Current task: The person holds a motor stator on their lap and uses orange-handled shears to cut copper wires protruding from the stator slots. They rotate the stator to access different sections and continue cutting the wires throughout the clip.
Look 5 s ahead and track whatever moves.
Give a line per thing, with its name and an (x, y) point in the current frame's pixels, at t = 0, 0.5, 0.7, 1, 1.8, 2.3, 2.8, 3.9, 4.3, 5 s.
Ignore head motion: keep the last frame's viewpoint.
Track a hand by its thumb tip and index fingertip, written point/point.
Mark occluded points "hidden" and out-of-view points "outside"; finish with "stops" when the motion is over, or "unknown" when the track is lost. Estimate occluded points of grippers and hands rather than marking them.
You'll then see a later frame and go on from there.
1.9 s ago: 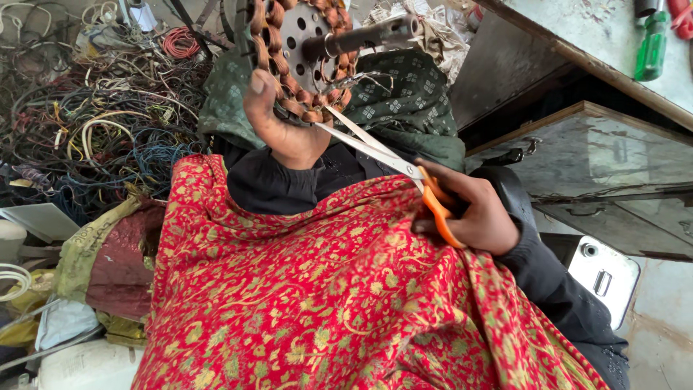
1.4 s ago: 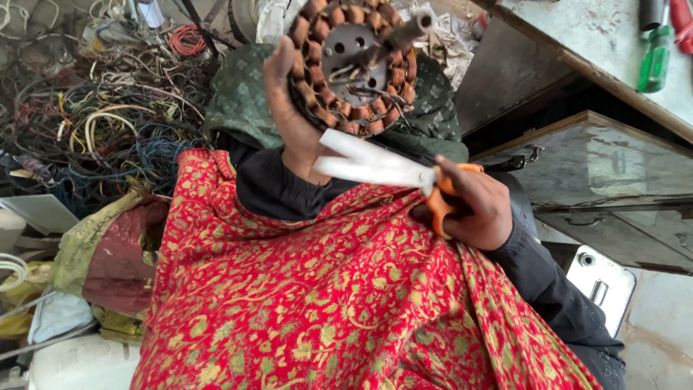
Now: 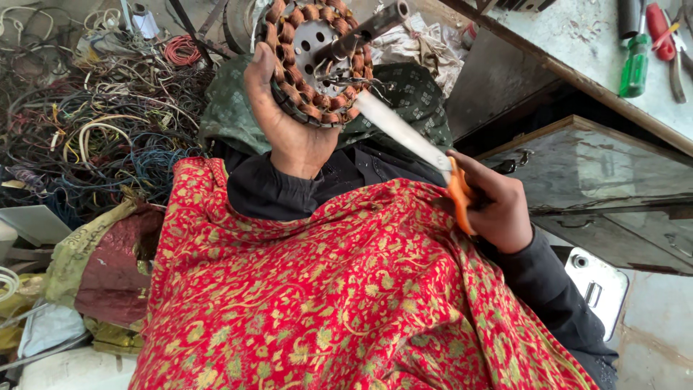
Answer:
copper-wound motor stator with shaft: (318, 58) (336, 60) (333, 58) (337, 62) (341, 61) (339, 61) (335, 60) (313, 58) (317, 58) (312, 51)
orange-handled shears: (446, 170) (433, 161) (434, 159) (432, 169) (451, 153) (449, 154) (448, 157) (428, 170) (414, 195) (434, 160)
left hand: (259, 57)/(306, 18) (278, 61)/(313, 18) (278, 60)/(314, 18) (279, 58)/(317, 15) (281, 50)/(329, 13) (278, 48)/(321, 12) (274, 45)/(318, 12) (280, 70)/(315, 67) (264, 62)/(305, 15) (256, 51)/(295, 3)
right hand: (443, 203)/(452, 154) (457, 195)/(451, 144) (461, 198)/(454, 146) (433, 217)/(434, 174) (477, 190)/(475, 137) (474, 192)/(473, 139) (479, 193)/(471, 141) (438, 207)/(438, 163) (422, 222)/(419, 183) (449, 192)/(450, 148)

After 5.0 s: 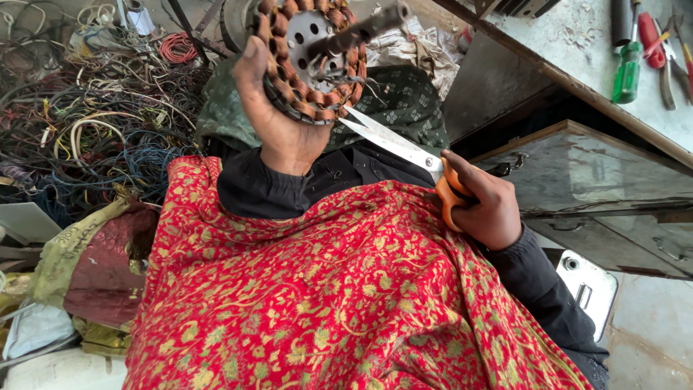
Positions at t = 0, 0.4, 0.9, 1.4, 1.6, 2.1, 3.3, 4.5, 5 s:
copper-wound motor stator with shaft: (311, 54) (306, 54) (310, 52) (321, 59) (324, 60) (332, 59) (387, 71) (377, 142) (380, 145)
orange-handled shears: (431, 164) (428, 163) (441, 157) (442, 155) (444, 156) (451, 161) (526, 225) (464, 212) (456, 250)
left hand: (254, 54)/(294, 6) (263, 64)/(298, 13) (240, 40)/outside (256, 41)/(310, 5) (262, 43)/(314, 3) (257, 31)/(324, 7) (316, 37)/(378, 16) (349, 62)/(418, 121) (361, 68)/(420, 130)
right hand: (446, 196)/(446, 152) (454, 200)/(444, 154) (446, 191)/(456, 148) (464, 188)/(464, 142) (468, 194)/(468, 144) (450, 191)/(467, 151) (489, 202)/(538, 184) (449, 230)/(481, 222) (442, 226)/(470, 217)

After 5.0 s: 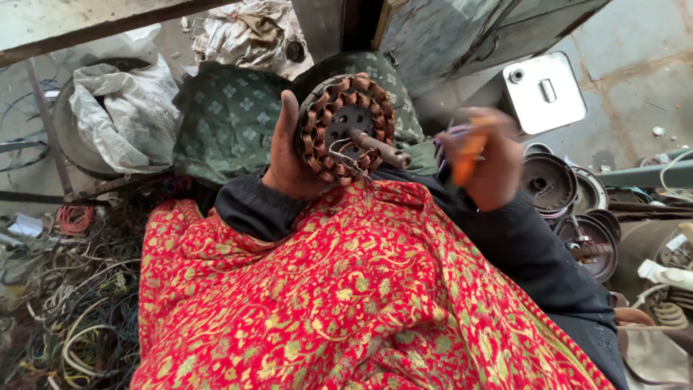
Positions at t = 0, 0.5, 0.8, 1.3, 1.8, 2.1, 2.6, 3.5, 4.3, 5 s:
copper-wound motor stator with shaft: (346, 128) (378, 79) (410, 82) (421, 78) (396, 89) (399, 78) (410, 82) outside outside outside
orange-handled shears: (466, 146) (493, 90) outside outside outside outside (507, 34) (493, 55) (481, 80) (470, 87)
left hand: (281, 88)/(363, 90) (330, 36)/(394, 40) (388, 50)/(421, 46) (424, 58)/(434, 47) (383, 51)/(385, 63) (376, 40)/(387, 52) (385, 57)/(391, 62) outside outside outside
right hand: (440, 139)/(453, 114) (487, 126)/(504, 79) (533, 51)/outside outside outside (531, 31)/outside (530, 70)/(510, 42) (515, 89)/(495, 59) (499, 114)/(485, 81) (494, 119)/(471, 84)

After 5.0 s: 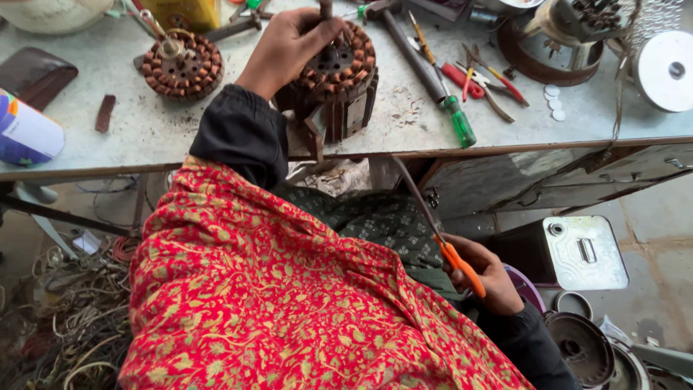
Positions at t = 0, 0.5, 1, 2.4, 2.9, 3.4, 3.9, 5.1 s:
copper-wound motor stator with shaft: (336, 60) (328, 55) (321, 45) (317, 49) (315, 49) (316, 52) (319, 58) (327, 55)
orange-handled shears: (440, 241) (407, 180) (361, 158) (368, 157) (369, 162) (391, 173) (388, 173) (370, 160)
left hand: (335, 28)/(332, 32) (328, 73)/(316, 10) (310, 18)/(310, 8) (302, 23)/(304, 9) (298, 22)/(297, 10) (300, 22)/(304, 11) (302, 28)/(302, 21) (309, 26)/(315, 23)
right hand: (453, 276)/(443, 237) (437, 211)/(415, 180) (406, 188)/(370, 200) (372, 193)/(375, 155) (367, 203)/(374, 163) (385, 240)/(410, 159) (392, 235)/(401, 166) (386, 185)/(373, 170)

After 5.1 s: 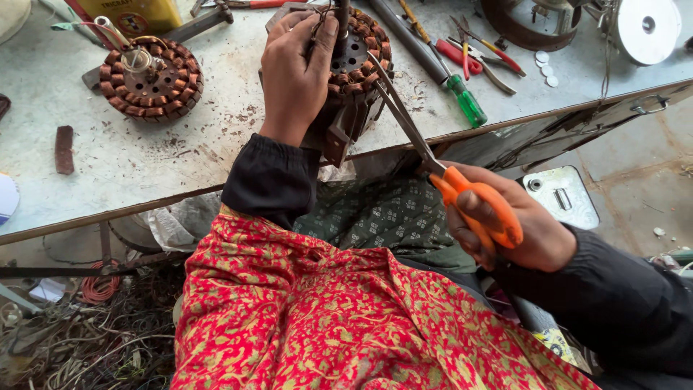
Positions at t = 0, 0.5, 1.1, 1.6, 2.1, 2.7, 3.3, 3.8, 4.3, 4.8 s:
copper-wound motor stator with shaft: (353, 54) (355, 59) (347, 68) (347, 68) (365, 76) (388, 95) (386, 104) (382, 96) (386, 82) (383, 90)
orange-handled shears: (432, 164) (381, 175) (376, 189) (381, 202) (347, 190) (347, 218) (322, 205) (353, 214) (351, 197) (337, 201)
left hand: (332, 25)/(330, 20) (338, 32)/(334, 31) (396, 275)/(408, 252) (382, 258)/(391, 240) (317, 232)/(310, 215) (319, 278)/(305, 262) (234, 266)/(229, 252) (281, 301)/(274, 274) (292, 290)/(281, 262) (292, 269)/(289, 255)
right hand: (471, 190)/(428, 172) (387, 215)/(355, 178) (363, 239)/(341, 191) (435, 77)/(419, 67) (390, 48)/(374, 37) (387, 48)/(377, 30) (391, 50)/(375, 46) (387, 48)/(377, 45) (385, 46)/(381, 45) (387, 44)/(386, 45)

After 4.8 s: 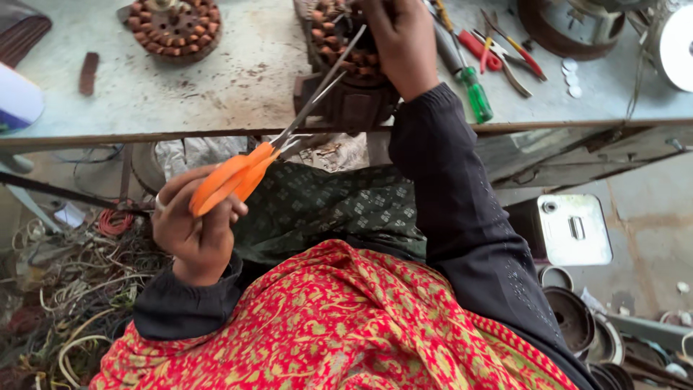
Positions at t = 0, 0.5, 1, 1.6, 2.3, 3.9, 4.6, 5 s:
copper-wound motor stator with shaft: (349, 41) (345, 42) (343, 43) (343, 33) (338, 31) (347, 29) (362, 45) (362, 45)
orange-handled shears: (279, 141) (263, 145) (256, 137) (267, 140) (242, 81) (231, 73) stops
red-handled wire cutters: hidden hidden hidden hidden hidden hidden (269, 179) (261, 129)
left hand: (221, 193)/(226, 183) (220, 205)/(219, 184) (196, 180)/(205, 176) (234, 187)/(232, 177) (233, 117)/(226, 99) outside (294, 236)/(290, 186) (276, 173)/(277, 145)
right hand: outside/(371, 0) outside outside outside outside (360, 0)/outside (293, 159)/(272, 129) (279, 129)/(251, 93)

